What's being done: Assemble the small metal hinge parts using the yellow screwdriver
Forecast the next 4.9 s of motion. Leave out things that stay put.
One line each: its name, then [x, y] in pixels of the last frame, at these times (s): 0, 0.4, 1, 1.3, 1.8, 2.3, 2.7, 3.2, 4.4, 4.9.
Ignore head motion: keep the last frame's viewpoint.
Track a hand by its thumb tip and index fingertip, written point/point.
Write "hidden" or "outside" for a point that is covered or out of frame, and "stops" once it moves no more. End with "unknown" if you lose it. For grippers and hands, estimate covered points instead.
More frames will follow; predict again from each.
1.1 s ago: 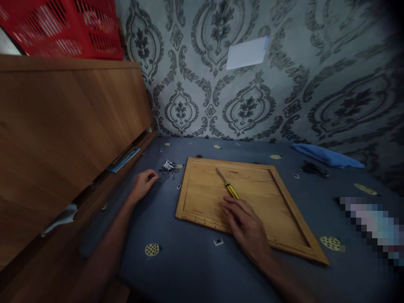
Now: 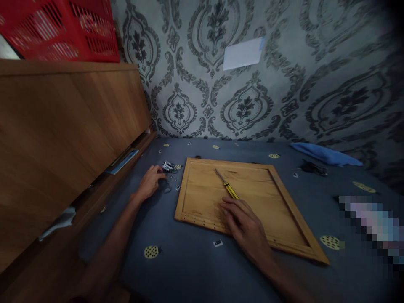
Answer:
small metal hinge: [165, 189] [165, 189] [165, 189] [165, 189] [165, 189] [161, 185] [172, 191] [179, 209] stops
left hand: [156, 180]/[167, 181] [148, 179]/[155, 183] [162, 190]/[159, 190] [158, 187]/[159, 188] [154, 187]/[156, 191] [155, 183]/[155, 185] [171, 187]/[170, 186] [182, 203]/[181, 201] [180, 223]/[179, 209] [179, 221]/[179, 209]
right hand: [226, 210]/[219, 206] [226, 210]/[219, 206] [226, 211]/[218, 206] [225, 211]/[218, 206] [226, 211]/[217, 206] [226, 211]/[217, 206] [221, 213]/[213, 208] [183, 220]/[176, 214] [182, 222]/[172, 210] [199, 211]/[190, 203]

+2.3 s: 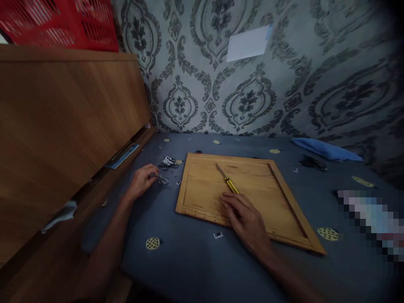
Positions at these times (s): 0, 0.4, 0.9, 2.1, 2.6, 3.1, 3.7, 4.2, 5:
small metal hinge: [162, 179] [174, 185] [180, 202] [178, 205] [180, 204] [181, 207] stops
left hand: [156, 177]/[156, 179] [172, 181]/[171, 180] [183, 196]/[182, 195] [181, 216]/[181, 203] [181, 214]/[180, 203] [183, 219]/[182, 205] stops
right hand: [227, 204]/[218, 200] [222, 206]/[214, 202] [185, 213]/[178, 207] [183, 215]/[174, 203] [200, 205]/[191, 197] [190, 209]/[184, 204] [190, 212]/[183, 208] [191, 210]/[184, 206] [191, 210]/[184, 205]

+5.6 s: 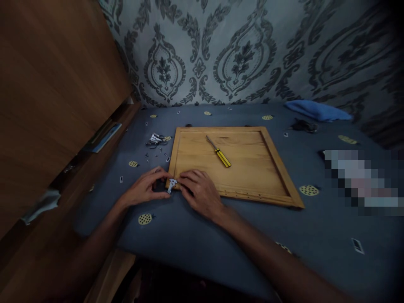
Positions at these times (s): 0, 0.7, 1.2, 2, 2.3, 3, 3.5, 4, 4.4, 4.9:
right hand: [180, 185]/[174, 182] [179, 185]/[174, 183] [179, 185]/[173, 184] [187, 185]/[174, 182] [187, 186]/[174, 183] [190, 187]/[170, 172] [189, 186]/[170, 169] [189, 187]/[170, 174] stops

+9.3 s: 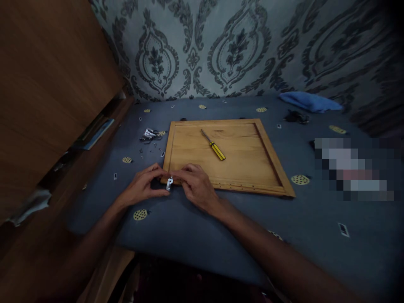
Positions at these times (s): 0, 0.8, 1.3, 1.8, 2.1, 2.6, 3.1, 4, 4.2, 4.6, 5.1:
right hand: [184, 180]/[166, 172] [185, 180]/[166, 173] [184, 180]/[167, 174] [184, 180]/[165, 172] [183, 181]/[164, 170] [185, 180]/[165, 170] [184, 180]/[166, 171] [178, 182]/[168, 185] [178, 182]/[168, 184] [176, 182]/[170, 186] [176, 183]/[170, 187]

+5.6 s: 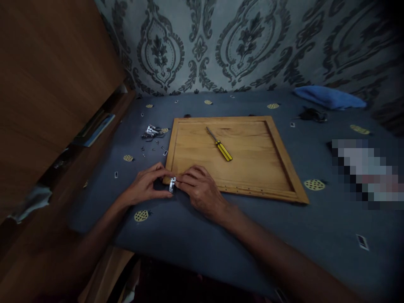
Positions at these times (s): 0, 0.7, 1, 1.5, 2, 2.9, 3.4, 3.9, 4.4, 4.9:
right hand: [181, 183]/[173, 187] [180, 182]/[174, 187] [180, 184]/[173, 187] [180, 184]/[173, 187] [180, 184]/[172, 187] [180, 184]/[171, 188] [178, 188]/[174, 188] [179, 191]/[173, 188] [180, 185]/[170, 187] [180, 185]/[170, 188]

